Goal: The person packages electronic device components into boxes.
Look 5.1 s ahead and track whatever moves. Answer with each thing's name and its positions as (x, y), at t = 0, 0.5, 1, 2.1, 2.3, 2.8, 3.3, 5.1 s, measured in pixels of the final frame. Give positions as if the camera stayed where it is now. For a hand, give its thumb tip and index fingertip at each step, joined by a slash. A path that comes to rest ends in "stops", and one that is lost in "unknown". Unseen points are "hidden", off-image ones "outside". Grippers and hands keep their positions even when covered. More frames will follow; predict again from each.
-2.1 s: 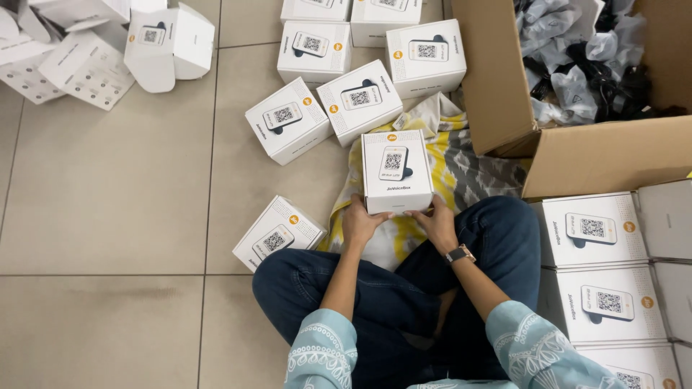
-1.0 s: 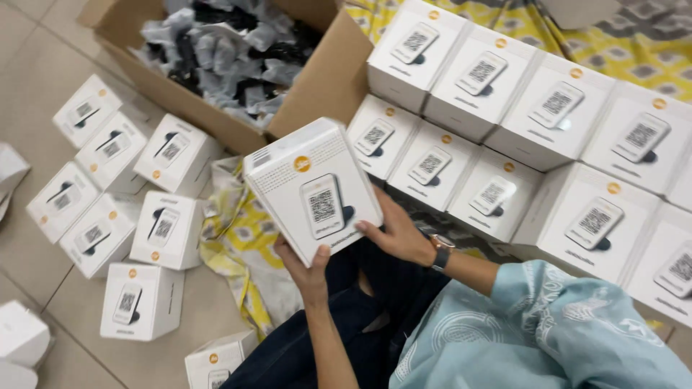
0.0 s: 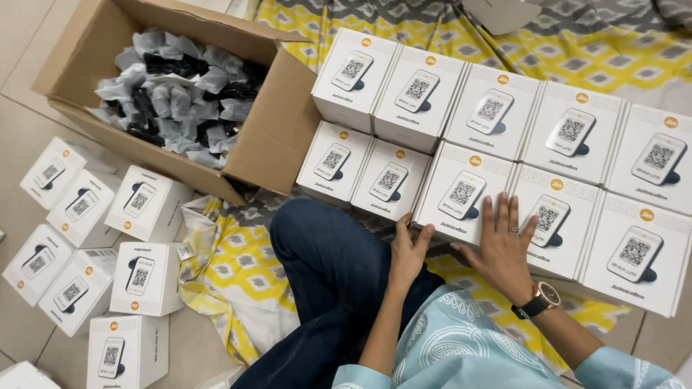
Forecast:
white JioVoiceBox carton: (462, 196) (449, 211) stops
white JioVoiceBox carton: (222, 381) (222, 381) outside (236, 275) (235, 275) (241, 271) (239, 271) (206, 289)
left hand: (429, 227)/(409, 214) (216, 325)/(202, 315) outside (196, 317)/(192, 325) (201, 315)/(199, 326) (215, 307)/(229, 313) (208, 312)/(230, 309) (131, 324)/(132, 314)
right hand: (456, 246)/(487, 198) (262, 325)/(246, 298) (199, 368)/(212, 357) (230, 248)/(234, 260) (229, 247)/(230, 256) (232, 251)/(235, 244) (229, 251)/(233, 243) (258, 307)/(240, 286)

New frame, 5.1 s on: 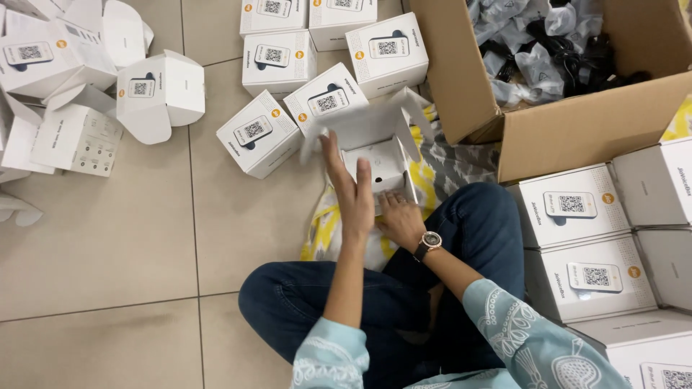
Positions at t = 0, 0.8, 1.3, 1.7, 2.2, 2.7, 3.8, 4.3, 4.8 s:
white JioVoiceBox carton: (378, 176) (378, 172) (374, 169) (378, 170) (380, 170) (378, 173) (364, 175) stops
left hand: (357, 163)/(347, 149) (380, 186)/(372, 146) (378, 191)/(378, 193) (380, 190)/(378, 186) (378, 192)/(382, 181) (481, 131)/(476, 106) (516, 116)/(496, 101) (514, 118)/(494, 104) (510, 122)/(490, 106)
right hand: (379, 222)/(383, 193) (373, 222)/(384, 203) (378, 218)/(383, 208) (380, 217)/(386, 208) (373, 224)/(389, 202) (388, 217)/(385, 205) (553, 60)/(559, 49) (545, 70)/(560, 53) (557, 4)/outside

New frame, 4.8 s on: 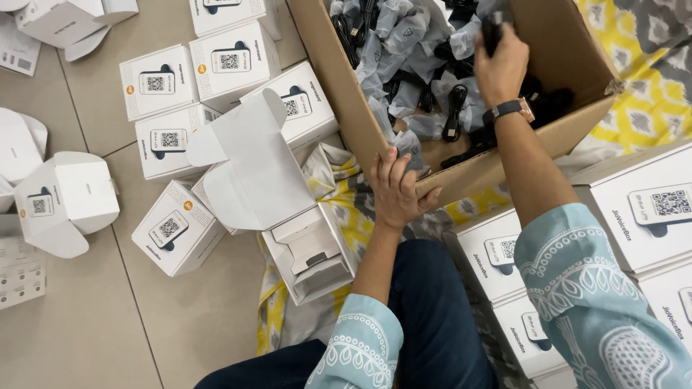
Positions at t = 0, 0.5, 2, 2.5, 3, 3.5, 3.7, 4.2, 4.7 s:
coiled black cable: (493, 31) (440, 89) (264, 311) (273, 309) stops
power adapter in translucent wrap: hidden hidden (282, 283) (304, 286) (310, 301) (307, 270) (318, 248) (313, 246) (306, 254)
left hand: (440, 186)/(416, 174) (438, 188)/(415, 176) (278, 291)/(278, 277) (314, 318)/(272, 289) (313, 320)/(290, 298) (308, 279)/(287, 258) (320, 258)/(303, 236) (315, 250)/(294, 235) (312, 282)/(307, 274)
right hand: (470, 39)/(500, 25) (438, 109)/(450, 94) (295, 288)/(298, 258) (307, 309)/(312, 292) (310, 314)/(319, 294) (337, 275)/(332, 238) (334, 275)/(331, 237) (337, 277)/(331, 235) (328, 274)/(337, 229)

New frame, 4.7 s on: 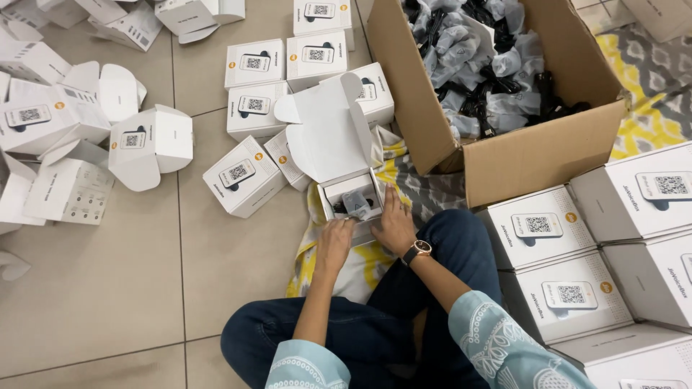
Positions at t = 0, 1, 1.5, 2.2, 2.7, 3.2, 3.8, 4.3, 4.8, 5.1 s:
white JioVoiceBox carton: (353, 205) (357, 207) (358, 207) (360, 201) (366, 202) (357, 209) stops
left hand: (357, 229)/(353, 222) (366, 231)/(358, 193) (358, 218)/(355, 190) (357, 181)/(332, 164) (352, 217)/(339, 201) (351, 231)/(343, 217) (375, 296)/(367, 268) (365, 235)/(326, 213) (368, 247)/(354, 223) (370, 247)/(353, 231)
right hand: (369, 228)/(387, 184) (379, 223)/(389, 186) (372, 223)/(387, 189) (376, 224)/(387, 189) (382, 216)/(400, 192) (392, 223)/(390, 217) (392, 324)/(380, 302) (375, 218)/(387, 190) (375, 217)/(391, 210) (375, 218)/(393, 206)

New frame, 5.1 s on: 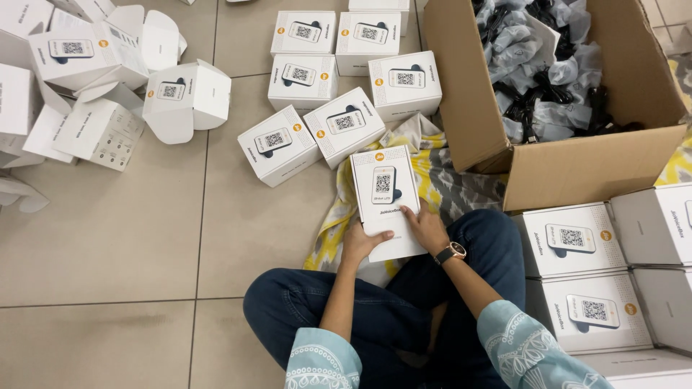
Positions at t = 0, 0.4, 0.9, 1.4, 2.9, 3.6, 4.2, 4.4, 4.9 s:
white JioVoiceBox carton: (386, 193) (385, 193) (386, 195) (388, 194) (588, 250) (644, 307) (618, 302) stops
left hand: (393, 234)/(377, 217) (394, 234)/(380, 216) (393, 236)/(380, 216) (393, 236)/(365, 209) (528, 251)/(516, 215) (610, 295)/(581, 262) (527, 285)/(482, 233) (453, 273)/(415, 227) unknown
right hand: (402, 207)/(420, 199) (403, 207)/(418, 206) (400, 213)/(420, 210) (398, 216)/(416, 207) (562, 300)/(677, 278) (595, 342)/(669, 333) (427, 247)/(449, 210) (381, 230)/(395, 193) (359, 247)/(381, 197)

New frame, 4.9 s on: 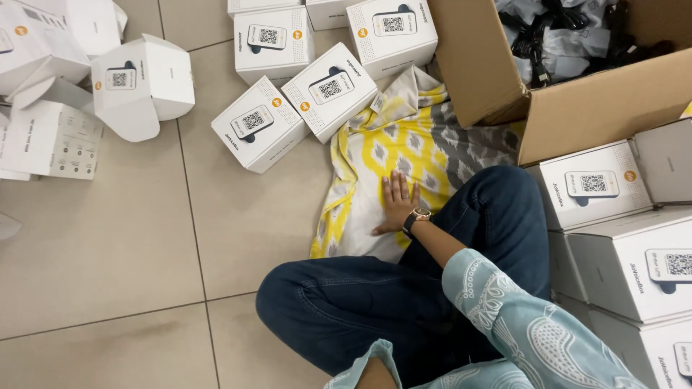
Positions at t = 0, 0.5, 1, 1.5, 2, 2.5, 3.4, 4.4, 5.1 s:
white JioVoiceBox carton: (330, 91) (330, 91) (333, 95) (330, 93) (332, 91) (328, 86) (397, 183) (394, 177) (394, 191)
right hand: (372, 233)/(387, 176) (377, 238)/(388, 175) (378, 241)/(392, 179) (379, 243)/(393, 182) (380, 246)/(395, 185) (380, 247)/(393, 184) (430, 202)/(416, 200) (421, 227)/(417, 233) (401, 263)/(407, 232)

